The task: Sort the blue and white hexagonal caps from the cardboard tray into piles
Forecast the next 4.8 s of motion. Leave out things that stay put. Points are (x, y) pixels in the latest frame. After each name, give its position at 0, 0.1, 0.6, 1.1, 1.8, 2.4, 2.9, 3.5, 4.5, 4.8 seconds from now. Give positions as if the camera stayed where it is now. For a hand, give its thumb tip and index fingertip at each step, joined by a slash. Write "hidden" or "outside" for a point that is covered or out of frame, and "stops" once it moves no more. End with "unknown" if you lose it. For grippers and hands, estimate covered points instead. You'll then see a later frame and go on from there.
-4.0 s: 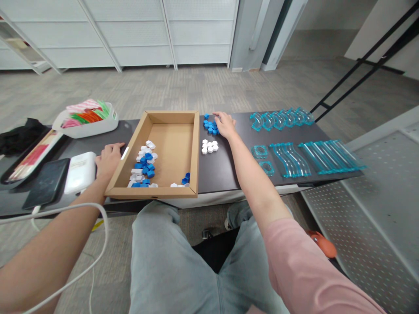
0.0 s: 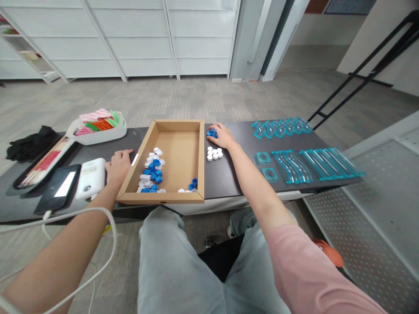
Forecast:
right hand: (208, 138)/(207, 130) (208, 137)/(207, 129) (208, 136)/(205, 132) (209, 136)/(206, 129) (222, 116)/(217, 117) (215, 142)/(221, 124) (214, 141)/(218, 124) (210, 139)/(213, 126) (167, 160)/(165, 160) (164, 167)/(159, 166)

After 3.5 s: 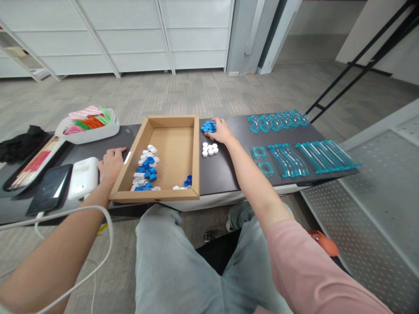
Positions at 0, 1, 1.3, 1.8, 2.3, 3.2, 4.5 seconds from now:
white hexagonal cap: hidden (155, 159) (155, 159) (160, 139) (212, 131) (210, 143) (208, 143)
right hand: (206, 135)/(208, 121) (161, 157)/(159, 157) (159, 164)/(154, 163) (162, 143)/(156, 139) (209, 132)/(212, 128) (206, 139)/(207, 140) (166, 163)/(162, 167)

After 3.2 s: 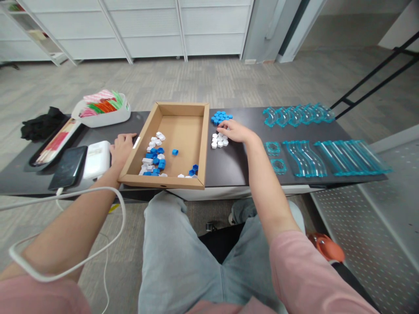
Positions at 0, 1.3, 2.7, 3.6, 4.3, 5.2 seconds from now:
blue hexagonal cap: (175, 153) (171, 153) (232, 118) stops
blue hexagonal cap: hidden hidden hidden hidden (163, 163) (171, 130)
right hand: (216, 130)/(217, 131) (174, 152)/(170, 156) (234, 120)/(234, 113) (169, 148)/(165, 145) (165, 168)/(162, 171) (171, 129)/(167, 125)

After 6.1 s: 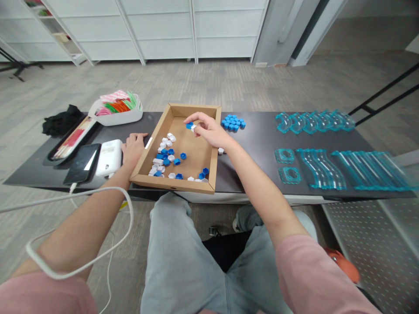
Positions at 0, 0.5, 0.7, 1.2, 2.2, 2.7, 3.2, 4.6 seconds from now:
blue hexagonal cap: (189, 126) (190, 125) (192, 124) (194, 125) (192, 122) (197, 115) (220, 100) (244, 121)
white hexagonal cap: (194, 128) (194, 128) (195, 127) (194, 128) (181, 135) stops
right hand: (190, 128)/(185, 124) (193, 128)/(184, 122) (194, 126)/(186, 126) (191, 129)/(187, 128) (187, 122)/(186, 121) (192, 114)/(190, 113) (215, 93)/(211, 99) (247, 120)/(241, 118)

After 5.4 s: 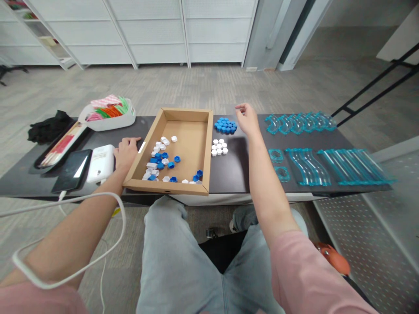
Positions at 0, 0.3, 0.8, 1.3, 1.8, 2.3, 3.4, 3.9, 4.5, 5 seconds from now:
blue hexagonal cap: (177, 160) (177, 160) (177, 151) (233, 109) (239, 124) (238, 123) (236, 124) hidden hidden hidden
blue hexagonal cap: (171, 165) (171, 165) (171, 165) (171, 165) (171, 165) (171, 165) (171, 150) (232, 107) (235, 122) hidden
right hand: (236, 112)/(232, 109) (187, 129)/(185, 126) (178, 152)/(168, 151) (230, 110)/(227, 107) (242, 122)/(240, 121) (243, 121)/(238, 119) (172, 151)/(167, 149) (231, 107)/(227, 104) (236, 119)/(233, 119) (231, 115)/(225, 114)

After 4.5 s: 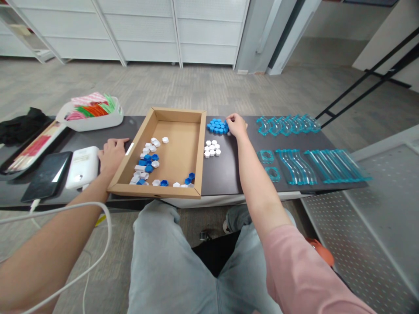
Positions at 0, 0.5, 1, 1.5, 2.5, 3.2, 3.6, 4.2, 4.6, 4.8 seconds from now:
white hexagonal cap: (165, 140) (165, 140) (163, 139) (162, 139) (172, 126) (219, 133) (218, 140) (217, 145) (218, 148) hidden
right hand: (228, 120)/(225, 121) (223, 117)/(218, 115) (164, 159)/(158, 151) (167, 158)/(159, 151) (166, 129)/(167, 124) (217, 134)/(218, 135) (217, 133)/(216, 138) (214, 139)/(216, 142) (211, 139)/(214, 142) (204, 133)/(207, 136)

